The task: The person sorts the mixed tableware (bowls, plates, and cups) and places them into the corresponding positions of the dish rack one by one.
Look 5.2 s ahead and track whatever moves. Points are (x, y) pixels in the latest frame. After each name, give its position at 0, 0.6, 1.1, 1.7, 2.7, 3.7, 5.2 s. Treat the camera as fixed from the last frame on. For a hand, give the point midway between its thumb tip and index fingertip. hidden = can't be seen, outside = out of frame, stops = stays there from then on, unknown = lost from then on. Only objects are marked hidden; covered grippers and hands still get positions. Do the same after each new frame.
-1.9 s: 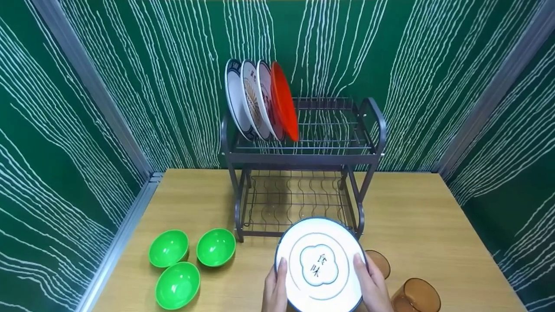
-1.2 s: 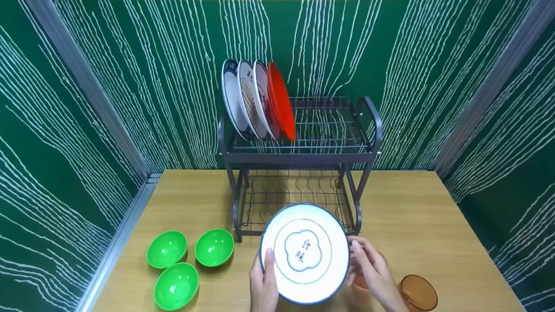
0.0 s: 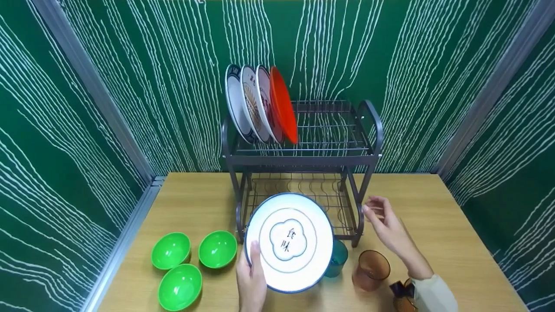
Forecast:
white plate with blue rim and Chinese characters: (289, 242) (287, 239) (290, 229) (294, 200) (295, 132) (305, 91) (307, 90)
left hand: (266, 238) (265, 235) (269, 225) (270, 199) (272, 138) (292, 93) (312, 91)
right hand: (377, 201) (371, 191) (365, 194) (365, 197) stops

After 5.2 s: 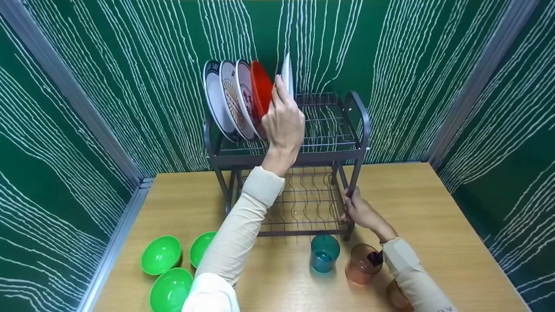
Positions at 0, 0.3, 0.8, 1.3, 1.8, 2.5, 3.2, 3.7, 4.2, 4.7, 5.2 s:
white plate with blue rim and Chinese characters: (288, 85) (287, 83) (285, 83) (283, 86) (281, 97) stops
left hand: (296, 85) (296, 84) (294, 83) (289, 84) (293, 85) (295, 118) (290, 150) (286, 185) (284, 211) (279, 233) (273, 250)
right hand: (355, 194) (355, 194) (355, 194) (355, 194) (355, 194) (354, 194) (355, 194) (359, 195) (363, 203) (347, 212) (320, 226)

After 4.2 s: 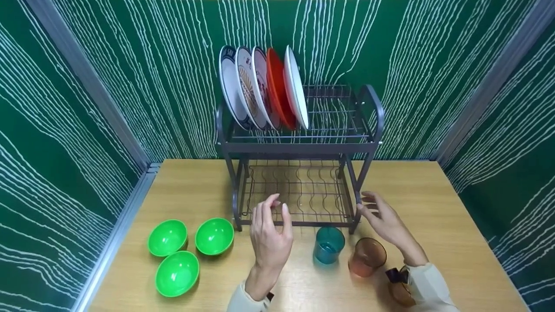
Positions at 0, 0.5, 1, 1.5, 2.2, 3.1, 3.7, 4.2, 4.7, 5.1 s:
green plastic bowl: (214, 237) (214, 237) (214, 237) (214, 237) (214, 237) (213, 235) (223, 241) (244, 247) (259, 264) (266, 272)
left hand: (293, 200) (286, 222) (279, 239) (274, 252) (270, 268) (262, 278) (261, 281) (248, 273) (253, 263) (262, 263)
right hand: (371, 198) (355, 205) (327, 217) (300, 230) (260, 233) (236, 234) (249, 232) (272, 237) (288, 252) (292, 261)

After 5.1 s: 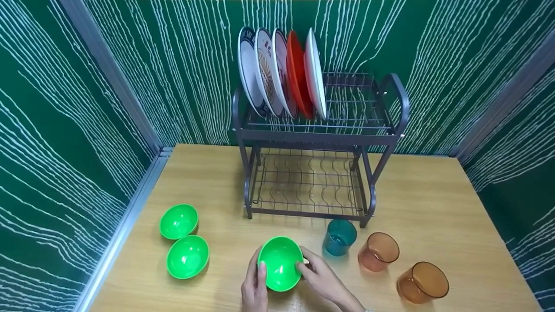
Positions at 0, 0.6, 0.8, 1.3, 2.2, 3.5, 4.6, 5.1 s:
green plastic bowl: (281, 263) (283, 267) (284, 267) (280, 254) (265, 198) (269, 179) (269, 182) (265, 184)
left hand: (273, 252) (275, 255) (276, 255) (274, 243) (272, 194) (281, 175) (275, 179) (271, 186)
right hand: (302, 252) (305, 254) (306, 255) (312, 252) (317, 253) (324, 260) (324, 264) (320, 267)

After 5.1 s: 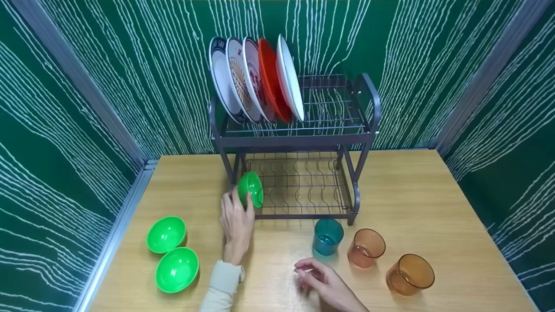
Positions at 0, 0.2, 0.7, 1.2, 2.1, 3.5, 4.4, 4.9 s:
green plastic bowl: (177, 270) (177, 270) (177, 270) (177, 270) (178, 270) (274, 273) (293, 276) (296, 273)
left hand: (256, 191) (249, 198) (238, 219) (200, 251) (172, 283) (268, 267) (287, 267) (289, 265)
right hand: (309, 267) (307, 268) (307, 259) (315, 248) (321, 240) (303, 253) (317, 252) (317, 251)

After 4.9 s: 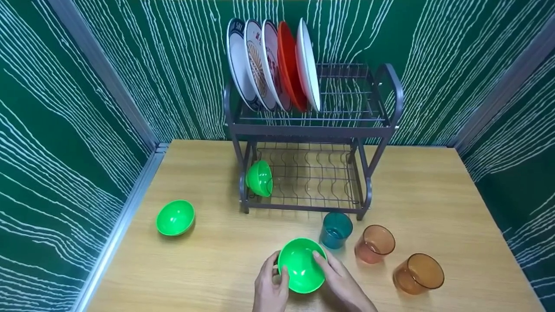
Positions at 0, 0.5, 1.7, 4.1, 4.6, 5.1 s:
green plastic bowl: (303, 265) (305, 258) (298, 202) hidden (271, 180) (270, 182)
left hand: (295, 256) (294, 252) (267, 254) (174, 242) (174, 235) (178, 228)
right hand: (324, 244) (322, 238) (316, 185) unknown

